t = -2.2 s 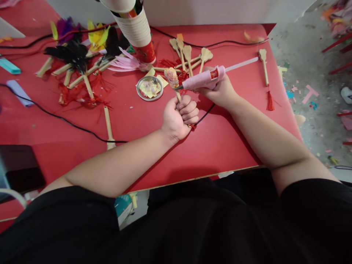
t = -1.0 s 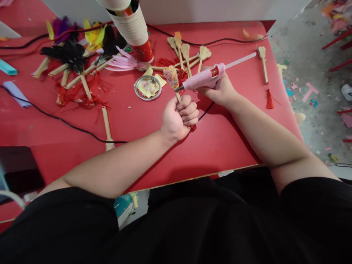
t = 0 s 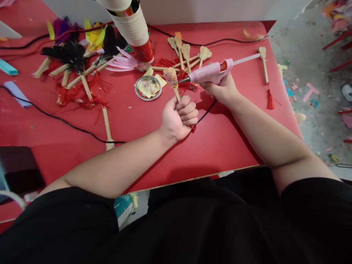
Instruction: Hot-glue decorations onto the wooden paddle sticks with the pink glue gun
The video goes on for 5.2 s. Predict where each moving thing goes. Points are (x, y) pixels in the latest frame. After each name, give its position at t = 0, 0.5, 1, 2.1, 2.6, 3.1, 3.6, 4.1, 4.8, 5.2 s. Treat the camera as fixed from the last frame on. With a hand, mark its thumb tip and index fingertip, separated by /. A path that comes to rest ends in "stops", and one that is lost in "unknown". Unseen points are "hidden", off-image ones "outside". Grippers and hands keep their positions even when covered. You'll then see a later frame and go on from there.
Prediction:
pink hot glue gun: (211, 73) (206, 77) (207, 76) (207, 75) (211, 77) (215, 63) (218, 59) (210, 68) (201, 76) (201, 74)
decorated wooden paddle stick with red tassel: (178, 96) (179, 95) (178, 95) (179, 96) (181, 97) (191, 98) (188, 96) (182, 91) (177, 93) (177, 93)
left hand: (185, 97)/(176, 110) (183, 94)/(177, 110) (182, 94)/(177, 110) (185, 95)/(177, 111) (187, 98)/(178, 112) (193, 95)/(190, 103) (192, 91)/(191, 101) (187, 84)/(186, 99) (180, 82)/(181, 100) (181, 84)/(182, 100)
right hand: (190, 87)/(198, 81) (190, 94)/(201, 83) (190, 92)/(200, 82) (190, 89)/(200, 82) (192, 93)/(200, 86) (200, 72)/(208, 77) (203, 69)/(209, 74) unknown

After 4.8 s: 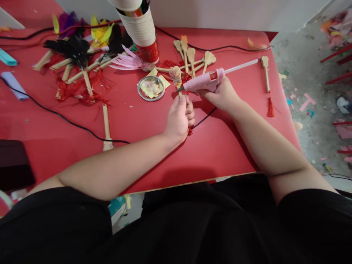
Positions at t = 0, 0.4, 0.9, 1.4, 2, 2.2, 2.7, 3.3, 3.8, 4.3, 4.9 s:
pink hot glue gun: (205, 81) (204, 79) (208, 81) (211, 78) (205, 79) (205, 78) (215, 78) (208, 78) (205, 78) (217, 73) (211, 78)
right hand: (193, 94)/(198, 88) (192, 91)/(196, 84) (193, 94)/(201, 89) (195, 91)/(202, 85) (192, 90)/(200, 83) (192, 89)/(203, 82) (195, 89)/(206, 84) (192, 88)/(201, 84) (192, 88)/(202, 82) (200, 83)/(206, 78) (192, 89)/(199, 85)

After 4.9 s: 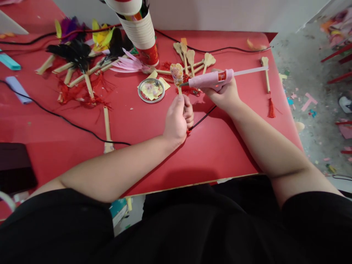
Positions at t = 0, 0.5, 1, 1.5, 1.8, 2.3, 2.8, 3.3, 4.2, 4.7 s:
left hand: (182, 87)/(184, 105) (184, 86)/(185, 106) (189, 88)/(189, 107) (191, 91)/(192, 105) (192, 94)/(193, 105) (192, 93)/(193, 105) (191, 93)/(193, 105) (191, 94)/(193, 105) stops
right hand: (192, 91)/(199, 87) (196, 91)/(204, 85) (194, 93)/(205, 87) (193, 91)/(205, 86) (193, 91)/(204, 85) (193, 89)/(203, 84) (195, 88)/(203, 83) (195, 87)/(203, 85) (195, 83)/(202, 86) (197, 82)/(202, 85)

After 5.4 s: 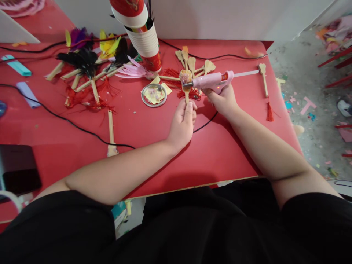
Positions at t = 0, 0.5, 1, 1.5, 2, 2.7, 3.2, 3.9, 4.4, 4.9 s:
pink hot glue gun: (213, 80) (214, 80) (214, 79) (215, 78) (216, 78) (218, 77) (220, 75) (219, 75) (217, 76) (215, 79)
right hand: (199, 86)/(204, 90) (197, 85)/(203, 90) (198, 85)/(203, 89) (195, 84)/(202, 87) (200, 82)/(204, 88) (202, 81)/(206, 87) (205, 80)/(207, 86) (206, 81)/(210, 87) (199, 83)/(204, 85) (195, 85)/(203, 87)

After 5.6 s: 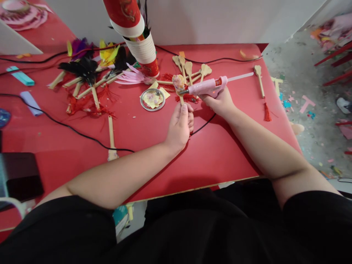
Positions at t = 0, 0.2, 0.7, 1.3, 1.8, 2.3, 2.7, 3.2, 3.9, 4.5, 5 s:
pink hot glue gun: (208, 87) (207, 87) (210, 85) (208, 86) (207, 88) (211, 84) (212, 83) (215, 81) (219, 79) (218, 79) (220, 80)
decorated wooden paddle stick with red tassel: (182, 102) (182, 101) (183, 101) (183, 102) (183, 101) (186, 101) (186, 101) (187, 102) (190, 104) stops
left hand: (187, 98)/(189, 112) (187, 97)/(189, 112) (188, 99)/(190, 112) (188, 100)/(191, 111) (188, 99)/(191, 112) (190, 101)/(192, 113) (191, 102)/(192, 112) (193, 103)/(193, 114) (196, 104)/(196, 116) stops
right hand: (193, 95)/(202, 94) (193, 97)/(201, 93) (194, 92)/(202, 93) (193, 96)/(198, 92) (194, 98)/(201, 95) (196, 91)/(202, 91) (194, 90)/(202, 88) (198, 86)/(203, 87) (199, 85)/(204, 85) (200, 87)/(204, 90) (207, 88)/(210, 91)

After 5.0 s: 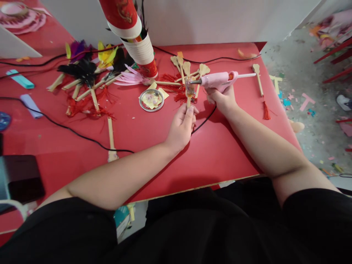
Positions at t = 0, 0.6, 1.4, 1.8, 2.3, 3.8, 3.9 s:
pink hot glue gun: (219, 79) (214, 80) (215, 80) (214, 81) (220, 78) (213, 81) (211, 83)
right hand: (205, 87)/(208, 91) (199, 87)/(207, 92) (199, 87)/(206, 90) (196, 88)/(206, 91) (200, 85)/(208, 90) (196, 91)/(206, 92) (196, 93)/(207, 93)

